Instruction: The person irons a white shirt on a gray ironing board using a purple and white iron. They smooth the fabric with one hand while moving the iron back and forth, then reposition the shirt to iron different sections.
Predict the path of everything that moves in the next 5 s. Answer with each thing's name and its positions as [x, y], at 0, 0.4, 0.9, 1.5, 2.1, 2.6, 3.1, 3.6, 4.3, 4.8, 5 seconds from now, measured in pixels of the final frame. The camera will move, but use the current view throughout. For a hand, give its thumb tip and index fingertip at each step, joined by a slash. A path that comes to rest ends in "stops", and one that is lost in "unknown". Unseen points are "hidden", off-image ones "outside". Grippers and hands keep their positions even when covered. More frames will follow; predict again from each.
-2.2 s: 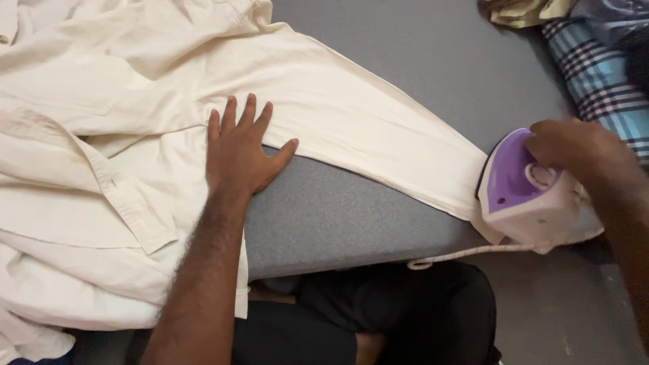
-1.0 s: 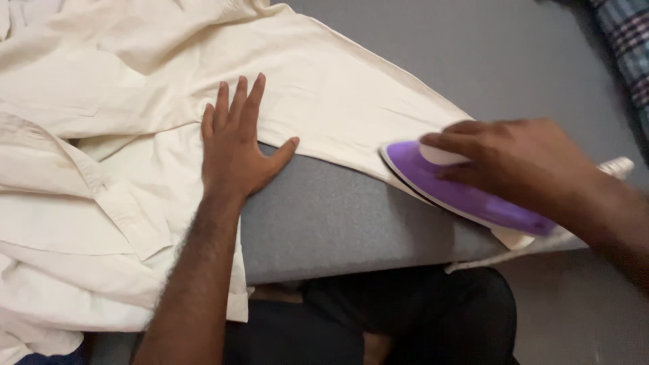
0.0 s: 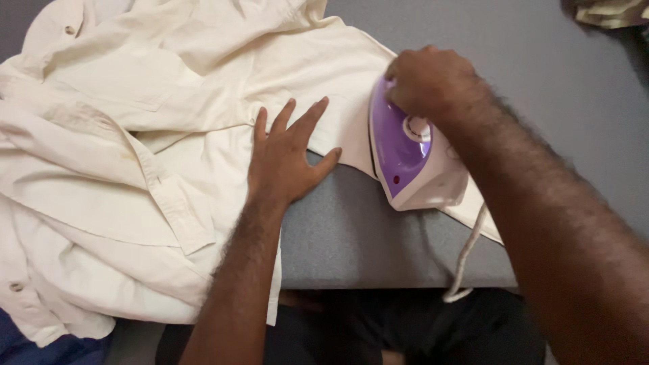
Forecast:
purple and white iron: [414, 147] [525, 196] [619, 246] [577, 204] [428, 170] [369, 139] [381, 78] [401, 121] [540, 209] [569, 213] [594, 241]
left hand: [337, 154]/[323, 98] [339, 153]/[320, 98] [339, 151]/[317, 96] [343, 158]/[336, 144] [337, 153]/[326, 146] [323, 146]/[296, 101] [318, 145]/[297, 105] [317, 138]/[297, 105] [317, 130]/[298, 98] stops
right hand: [393, 96]/[392, 80] [513, 145]/[513, 131] [597, 192]/[599, 175] [554, 184]/[539, 140] [427, 159]/[413, 118] [369, 119]/[342, 86] [375, 45]/[373, 14] [389, 92]/[387, 56] [552, 192]/[528, 147] [561, 186]/[549, 147] [576, 216]/[563, 182]

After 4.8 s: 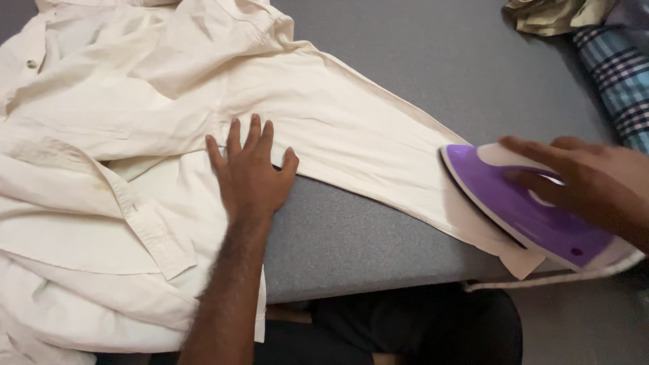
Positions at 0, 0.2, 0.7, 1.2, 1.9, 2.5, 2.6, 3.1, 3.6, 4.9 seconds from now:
purple and white iron: [527, 205] [553, 228] [507, 228] [389, 173] [335, 128] [380, 126] [387, 129] [446, 168] [530, 237] [506, 259]
left hand: [289, 152]/[267, 124] [289, 152]/[266, 123] [316, 176]/[297, 120] [311, 168]/[276, 113] [298, 167]/[272, 122] [296, 167]/[273, 124] [297, 166]/[273, 123] [296, 165]/[270, 121] [412, 186]/[388, 144] [300, 175]/[257, 132]
right hand: [517, 182]/[502, 146] [534, 207]/[520, 177] [511, 219]/[493, 175] [370, 148]/[364, 116] [320, 80]/[321, 62] [367, 80]/[368, 59] [375, 83]/[376, 62] [432, 128]/[429, 102] [522, 207]/[505, 175] [499, 245]/[476, 202]

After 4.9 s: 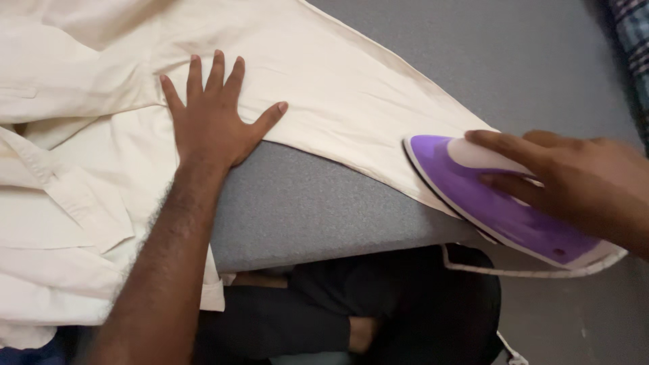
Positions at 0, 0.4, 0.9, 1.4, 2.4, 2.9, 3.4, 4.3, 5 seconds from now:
purple and white iron: [502, 200] [431, 116] [374, 61] [355, 106] [249, 52] [326, 134] [290, 114] [474, 175] [453, 127]
left hand: [284, 110]/[237, 61] [289, 110]/[238, 62] [279, 97]/[241, 60] [244, 75]/[208, 36] [202, 82]/[175, 41] [196, 76]/[168, 38] [188, 73]/[173, 42] [188, 77]/[175, 46] [191, 80]/[178, 50]
right hand: [496, 185]/[475, 141] [414, 94]/[407, 47] [346, 29]/[363, 8] [328, 80]/[318, 31] [206, 25]/[225, 4] [301, 117]/[290, 73] [259, 98]/[250, 52] [471, 172]/[456, 143] [437, 105]/[432, 72]

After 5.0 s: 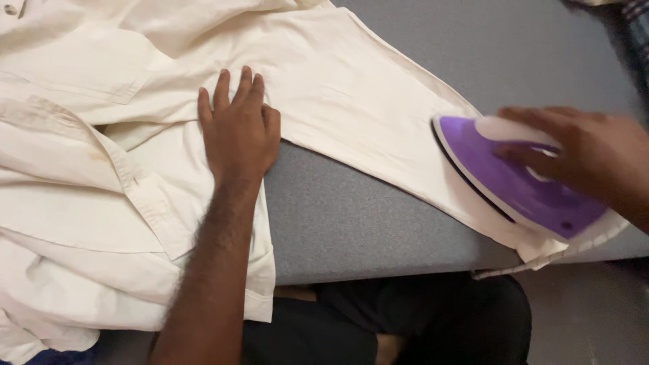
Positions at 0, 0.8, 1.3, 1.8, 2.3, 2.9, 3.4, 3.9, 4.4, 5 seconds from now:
purple and white iron: [522, 177] [404, 49] [467, 107] [567, 188] [592, 229] [594, 258] [533, 217] [402, 138] [340, 113] [353, 73]
left hand: [266, 108]/[257, 78] [270, 99]/[260, 68] [267, 105]/[257, 74] [262, 108]/[252, 77] [266, 108]/[256, 78] [263, 108]/[253, 79] [264, 107]/[255, 70] [314, 133]/[261, 49] [271, 109]/[246, 48] [271, 115]/[247, 57]
right hand: [508, 154]/[503, 120] [380, 16]/outside [451, 84]/[453, 41] [555, 162]/[554, 128] [596, 234]/[580, 194] [601, 273]/[581, 225] [529, 210]/[513, 167] [373, 129]/[361, 81] [308, 111]/[293, 59] [325, 58]/outside

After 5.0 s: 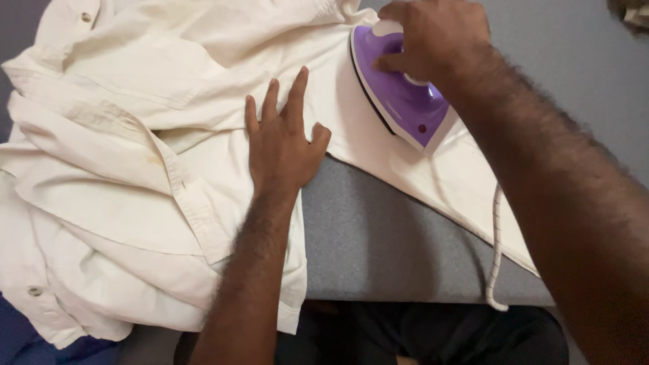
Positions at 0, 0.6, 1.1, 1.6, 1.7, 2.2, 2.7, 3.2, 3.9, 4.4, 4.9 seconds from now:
purple and white iron: [404, 86] [535, 160] outside outside [631, 206] [482, 91] [452, 76] [501, 187] [631, 269] [546, 224] [418, 140]
left hand: [319, 127]/[302, 69] [322, 120]/[303, 68] [320, 119]/[301, 69] [323, 119]/[308, 73] [321, 121]/[307, 75] [318, 116]/[309, 72] [315, 116]/[310, 74] [309, 111]/[301, 69] [307, 112]/[298, 72] [297, 109]/[298, 72] [292, 107]/[295, 71]
right hand: [376, 71]/[387, 10] [509, 142]/[527, 90] outside [632, 219]/[602, 182] [613, 198]/[595, 151] [451, 82]/[453, 29] [423, 67]/[420, 14] [473, 184]/[457, 135] [612, 266]/[602, 219] [522, 223]/[511, 171] [387, 138]/[375, 86]

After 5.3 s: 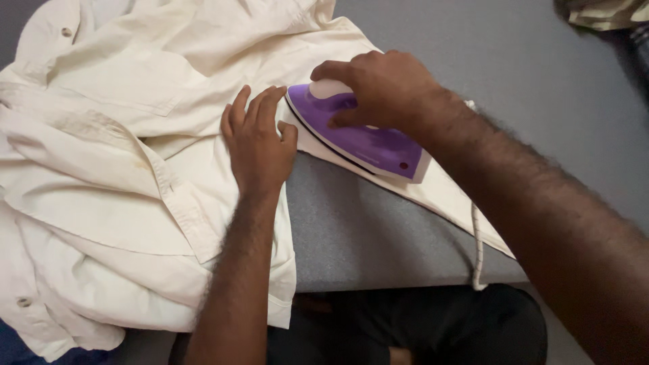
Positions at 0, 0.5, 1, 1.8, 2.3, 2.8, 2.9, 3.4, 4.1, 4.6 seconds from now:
purple and white iron: [357, 130] [502, 183] [574, 223] [420, 115] [399, 78] [612, 88] outside [634, 142] [614, 145] [614, 145]
white long-sleeved shirt: [198, 147] [198, 147] [198, 147] [198, 147] [198, 147] [198, 147] [198, 147] [198, 147] [198, 147] [209, 155]
left hand: [282, 125]/[281, 90] [277, 127]/[274, 90] [281, 126]/[276, 89] [273, 129]/[273, 95] [279, 129]/[278, 94] [271, 123]/[274, 96] [275, 125]/[277, 104] [274, 133]/[274, 113] [235, 124]/[227, 100] [155, 107]/[133, 108]
right hand: [333, 127]/[320, 76] [455, 169]/[451, 119] [530, 206]/[532, 157] [392, 103]/[396, 55] [377, 61]/[394, 7] outside outside outside [519, 172]/[532, 150] [473, 45]/[482, 45]

